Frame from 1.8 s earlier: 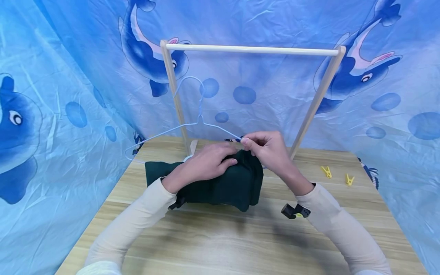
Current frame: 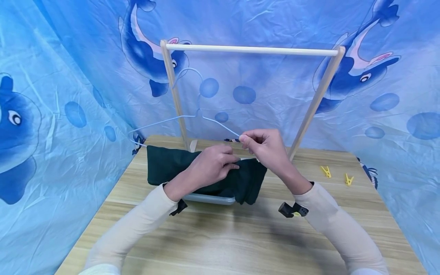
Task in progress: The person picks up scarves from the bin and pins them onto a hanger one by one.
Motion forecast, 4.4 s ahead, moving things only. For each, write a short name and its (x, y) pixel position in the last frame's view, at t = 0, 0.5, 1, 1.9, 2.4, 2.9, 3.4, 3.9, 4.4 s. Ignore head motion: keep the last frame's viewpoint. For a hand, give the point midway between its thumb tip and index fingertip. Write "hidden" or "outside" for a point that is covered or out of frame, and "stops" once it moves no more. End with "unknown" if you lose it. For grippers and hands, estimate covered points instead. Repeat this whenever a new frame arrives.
light blue wire hanger: (199, 115) (203, 107) (200, 106) (206, 107) (209, 106) (216, 105) (220, 100) (212, 104) (217, 106)
dark green scarf: (212, 183) (213, 187) (211, 179) (214, 173) (216, 167) stops
left hand: (235, 164) (236, 171) (232, 159) (219, 155) (177, 144) (178, 137) (180, 138) (182, 145) (176, 142)
right hand: (237, 139) (240, 133) (240, 132) (244, 132) (248, 131) (249, 132) (249, 129) (248, 131) (253, 131)

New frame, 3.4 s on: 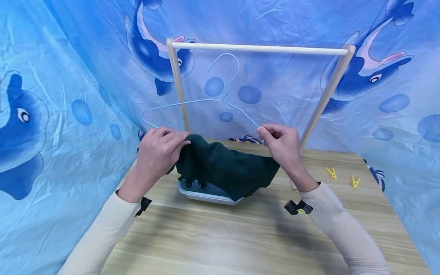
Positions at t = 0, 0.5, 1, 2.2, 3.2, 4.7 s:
light blue wire hanger: (225, 100) (217, 104) (223, 106) (219, 109) (212, 113) (223, 110)
dark green scarf: (223, 167) (221, 166) (221, 168) (220, 179) (215, 182) (226, 170)
left hand: (185, 138) (186, 145) (181, 142) (243, 160) (251, 164) (206, 151)
right hand: (255, 130) (253, 132) (259, 132) (255, 136) (250, 138) (262, 135)

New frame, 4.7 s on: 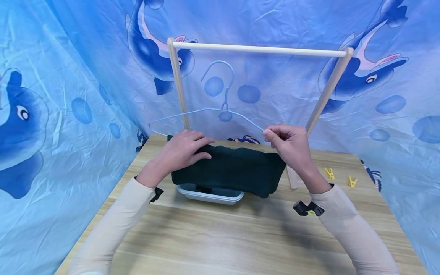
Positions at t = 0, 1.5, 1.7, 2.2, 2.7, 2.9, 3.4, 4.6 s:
light blue wire hanger: (224, 108) (235, 111) (234, 113) (235, 116) (235, 115) (236, 112) (238, 109) (235, 109)
dark green scarf: (227, 167) (234, 169) (233, 170) (234, 172) (235, 171) (236, 168) stops
left hand: (207, 150) (176, 129) (177, 125) (183, 129) (182, 130) (181, 125) (182, 118) (180, 121)
right hand: (262, 133) (272, 133) (271, 134) (271, 136) (272, 134) (273, 132) (287, 129) (353, 168)

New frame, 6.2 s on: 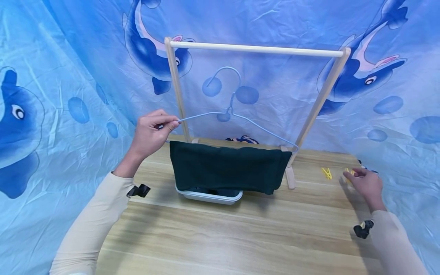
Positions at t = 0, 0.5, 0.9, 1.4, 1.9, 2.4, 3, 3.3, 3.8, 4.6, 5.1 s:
yellow clothespin: (350, 173) (343, 168) (330, 162) (323, 143) (291, 135) (248, 135) (207, 135) (197, 137) (185, 138) stops
right hand: (348, 173) (342, 167) (332, 161) (326, 144) (293, 133) (247, 133) (206, 135) (195, 135) (181, 134) (175, 136) (174, 132)

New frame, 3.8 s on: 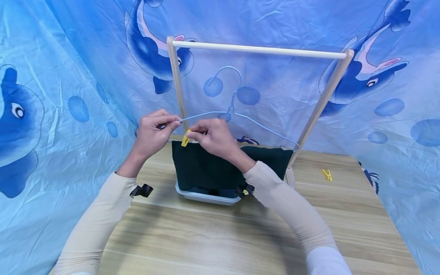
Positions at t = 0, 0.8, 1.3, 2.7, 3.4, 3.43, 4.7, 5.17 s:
right hand: (182, 134) (176, 136) (176, 132) (275, 128) (319, 146) (319, 147) (325, 171) (326, 169)

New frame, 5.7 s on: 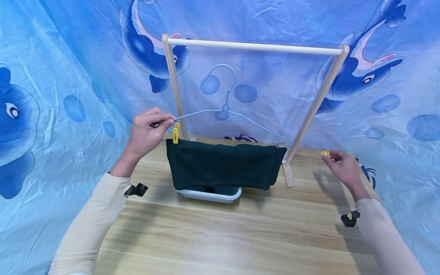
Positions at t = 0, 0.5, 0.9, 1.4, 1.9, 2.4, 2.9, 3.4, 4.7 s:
yellow clothespin: (325, 154) (323, 153) (318, 154) (309, 144) (299, 143) (289, 147) (284, 149) (280, 149) (280, 148)
right hand: (324, 156) (320, 153) (317, 152) (311, 144) (302, 145) (290, 148) (285, 148) (279, 149) (285, 135)

